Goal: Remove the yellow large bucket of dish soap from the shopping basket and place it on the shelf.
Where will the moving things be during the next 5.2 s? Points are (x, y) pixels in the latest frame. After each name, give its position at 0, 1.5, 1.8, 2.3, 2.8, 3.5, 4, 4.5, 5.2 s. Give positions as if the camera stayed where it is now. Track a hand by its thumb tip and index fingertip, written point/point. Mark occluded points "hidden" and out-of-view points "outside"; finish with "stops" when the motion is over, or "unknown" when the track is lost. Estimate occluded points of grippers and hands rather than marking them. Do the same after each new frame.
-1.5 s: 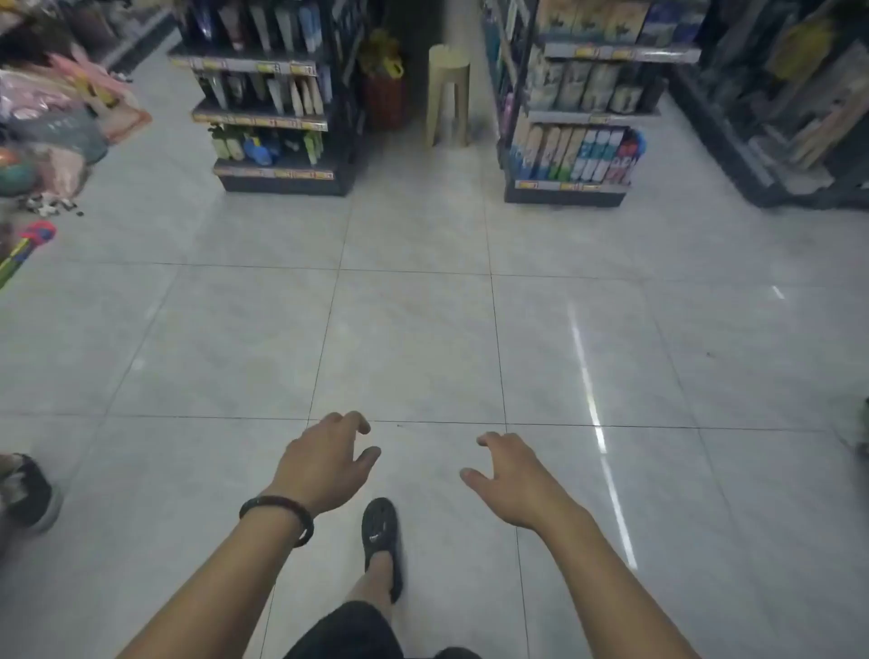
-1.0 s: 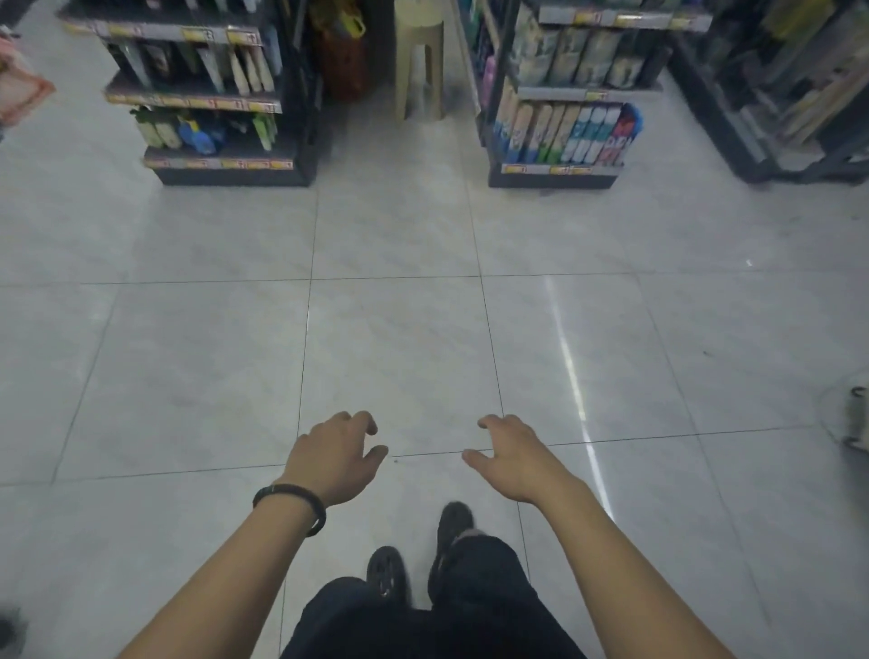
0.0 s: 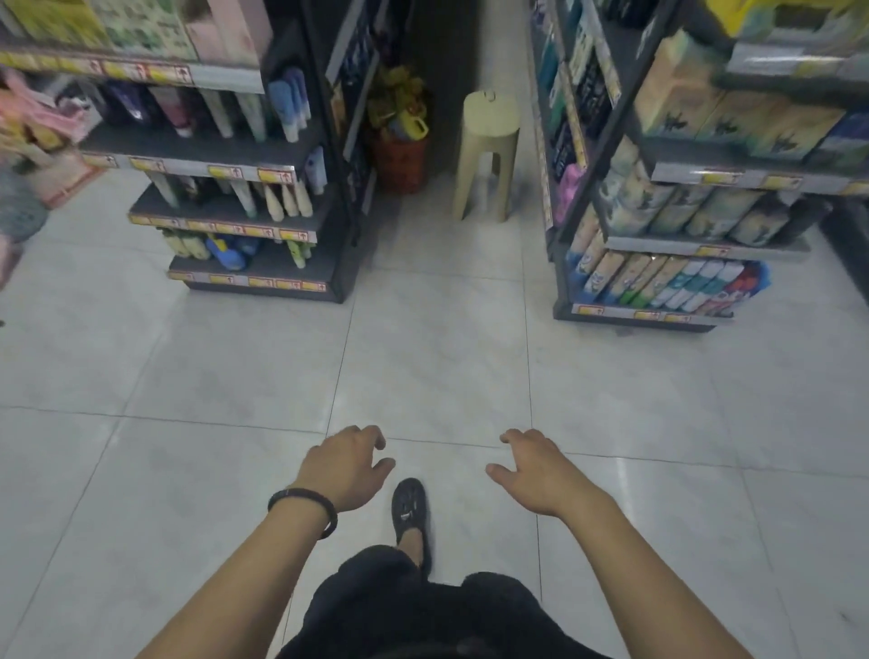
left hand: (393, 458)/(381, 445) (425, 51)/(418, 58) (421, 20)/(414, 27) outside/(407, 2) outside outside (398, 29)/(393, 43) (420, 50)/(409, 65) (404, 81)/(390, 79)
right hand: (489, 462)/(505, 434) (474, 60)/(481, 67) (469, 31)/(475, 39) (446, 6)/(449, 15) outside outside/(397, 12) (403, 45)/(389, 49) (414, 68)/(405, 67) (408, 68)/(400, 70)

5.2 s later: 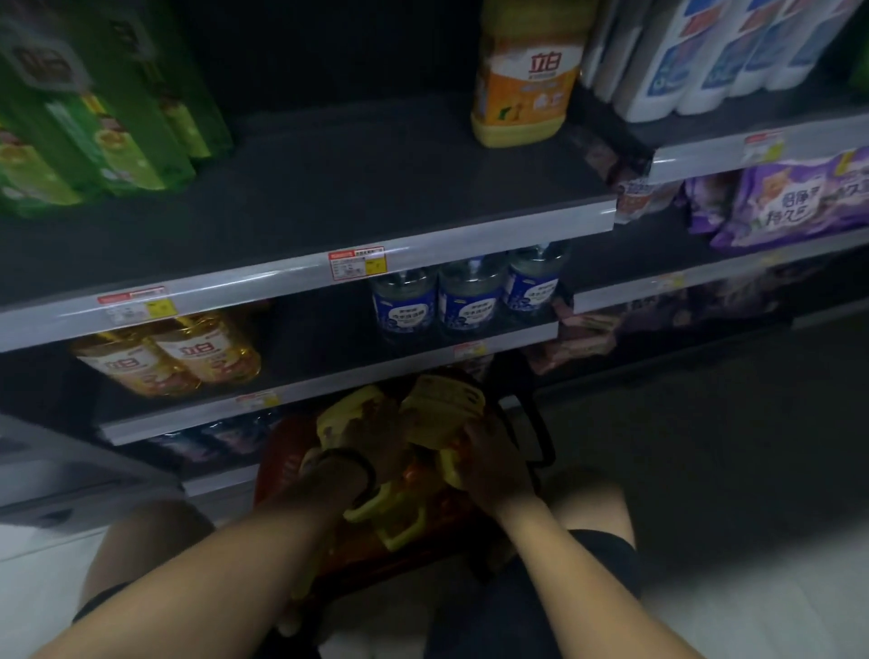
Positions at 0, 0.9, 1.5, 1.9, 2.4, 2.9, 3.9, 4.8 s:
large yellow dish soap jug with yellow label: (440, 419) (281, 364) outside outside outside outside stops
large yellow dish soap jug with yellow label: (356, 432) (356, 432) (356, 432) (356, 432) (356, 432) (356, 432) (356, 432) (362, 457)
left hand: (412, 455)/(417, 412) (171, 305)/(147, 312) unknown
right hand: (450, 450)/(453, 423) (276, 415)/(285, 302) unknown

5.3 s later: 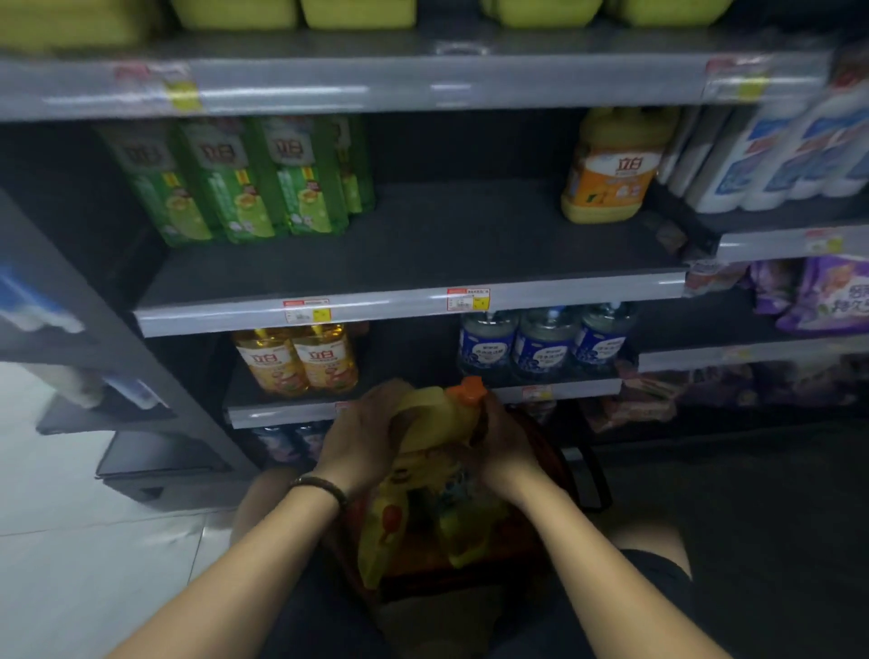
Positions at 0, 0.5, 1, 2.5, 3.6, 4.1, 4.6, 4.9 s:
large yellow dish soap jug with yellow label: (434, 438) (388, 341) (289, 117) outside hidden hidden hidden hidden
large yellow dish soap jug with yellow label: (521, 469) (521, 469) (521, 469) (521, 469) (521, 469) (541, 476) (548, 477) (548, 472)
left hand: (417, 401)/(413, 396) (344, 245)/(344, 226) (203, 102)/(211, 106) outside (508, 521)/(496, 480) (556, 520)/(530, 478) (533, 484)/(519, 460) (529, 448)/(518, 440)
right hand: (437, 442)/(462, 388) (426, 363)/(428, 311) (315, 80)/(329, 64) outside (554, 511)/(564, 488) (556, 530)/(552, 522) (542, 514)/(565, 483) (541, 489)/(556, 456)

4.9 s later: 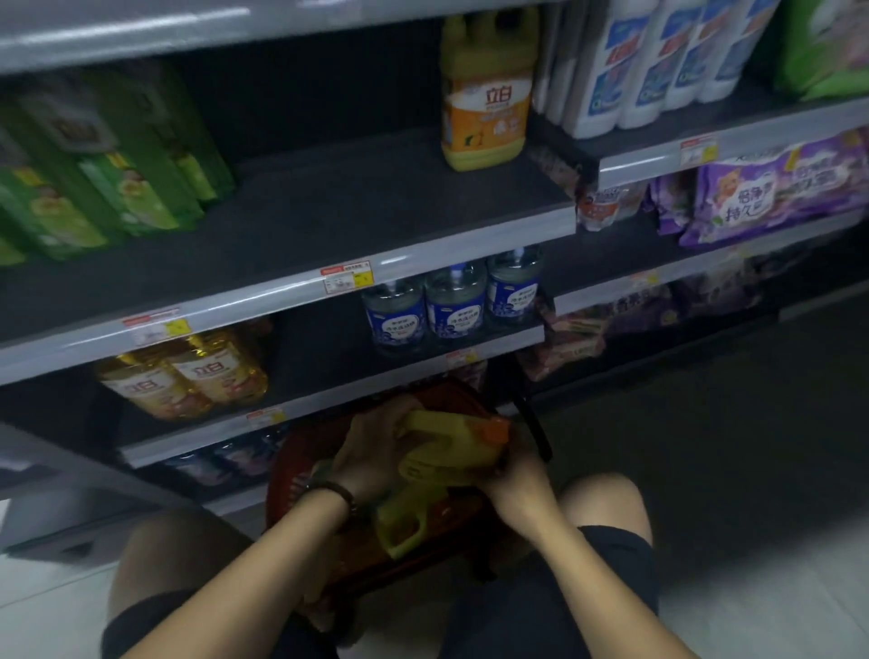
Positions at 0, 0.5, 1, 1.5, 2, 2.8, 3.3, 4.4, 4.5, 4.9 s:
large yellow dish soap jug with yellow label: (449, 450) (328, 383) outside outside outside outside stops
yellow dish soap jug with blue label: (320, 505) (320, 505) (320, 505) (320, 505) (320, 505) (320, 505) (320, 505) (328, 495) (320, 474) (305, 350)
left hand: (432, 427)/(424, 419) (265, 337)/(250, 321) outside outside outside (159, 352)/(156, 336) (309, 575)/(301, 552) (293, 494)/(289, 474) (288, 469)/(289, 454) (205, 245)/(209, 239)
right hand: (457, 464)/(473, 424) (353, 423)/(368, 345) outside outside outside (268, 268)/(273, 249) (378, 532)/(392, 501) (340, 528)/(353, 454) (343, 518)/(348, 441) (343, 378)/(351, 317)

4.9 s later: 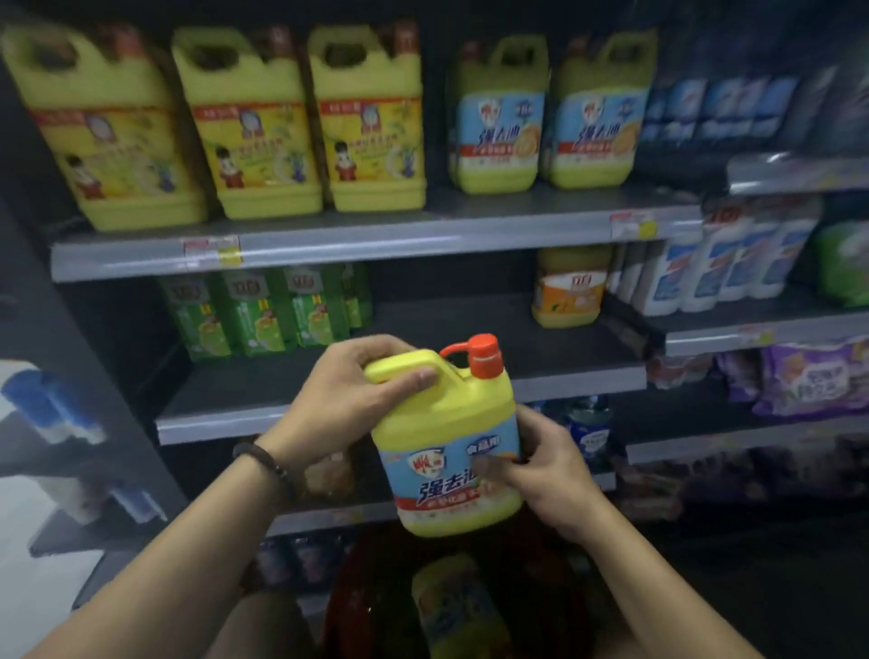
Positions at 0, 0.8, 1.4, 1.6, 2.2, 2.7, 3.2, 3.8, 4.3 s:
yellow dish soap jug with blue label: (445, 440) (524, 133) (507, 144) (509, 138) (499, 150) stops
yellow dish soap jug with blue label: (459, 607) (459, 607) (459, 607) (459, 607) (459, 607) (459, 607) (458, 589) (452, 599) (466, 577)
left hand: (432, 363)/(426, 360) (530, 106)/(518, 96) (496, 137)/(484, 107) (489, 155)/(478, 125) (434, 516)/(434, 504) outside/(457, 658) outside (428, 631)/(427, 600) (442, 524)/(439, 529)
right hand: (475, 464)/(481, 422) (558, 85)/(568, 96) (535, 133)/(544, 139) (545, 130)/(557, 132) (498, 458)/(498, 456) outside/(503, 653) outside/(503, 650) (471, 649)/(483, 585) (481, 603)/(490, 534)

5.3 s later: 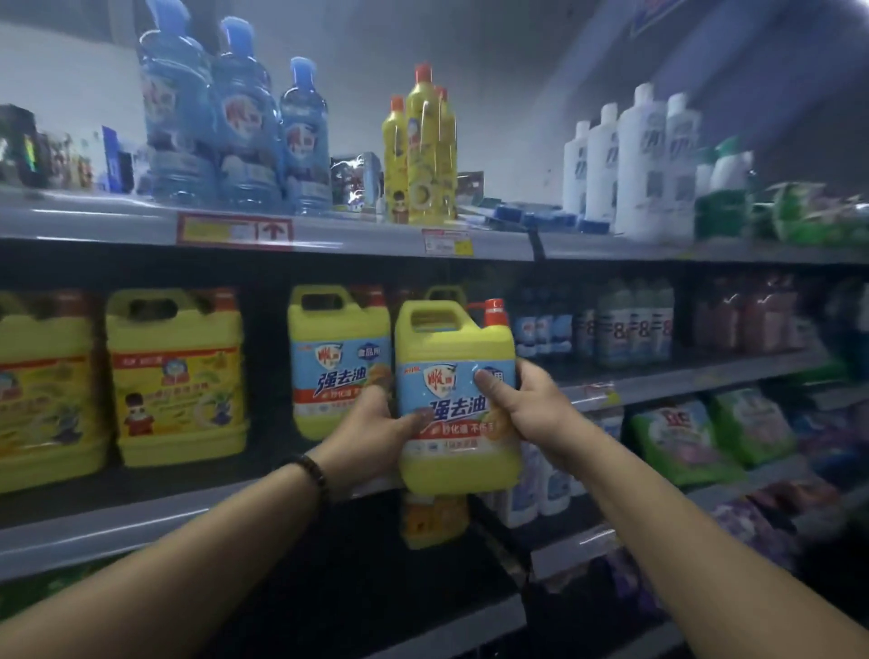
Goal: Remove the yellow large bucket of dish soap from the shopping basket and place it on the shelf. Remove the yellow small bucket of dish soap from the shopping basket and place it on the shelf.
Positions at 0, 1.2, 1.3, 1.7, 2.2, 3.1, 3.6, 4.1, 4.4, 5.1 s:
yellow dish soap jug with blue label: (456, 397) (445, 357) stops
small yellow dish soap jug with orange label: outside outside outside outside outside outside outside outside outside (444, 526)
left hand: (434, 409)/(425, 386) (410, 430)/(415, 430) (395, 492)/(402, 494) outside outside outside outside outside outside (449, 531)/(422, 501)
right hand: (472, 371)/(478, 371) (448, 428)/(457, 396) (442, 461)/(442, 435) outside outside outside outside outside outside (457, 528)/(466, 501)

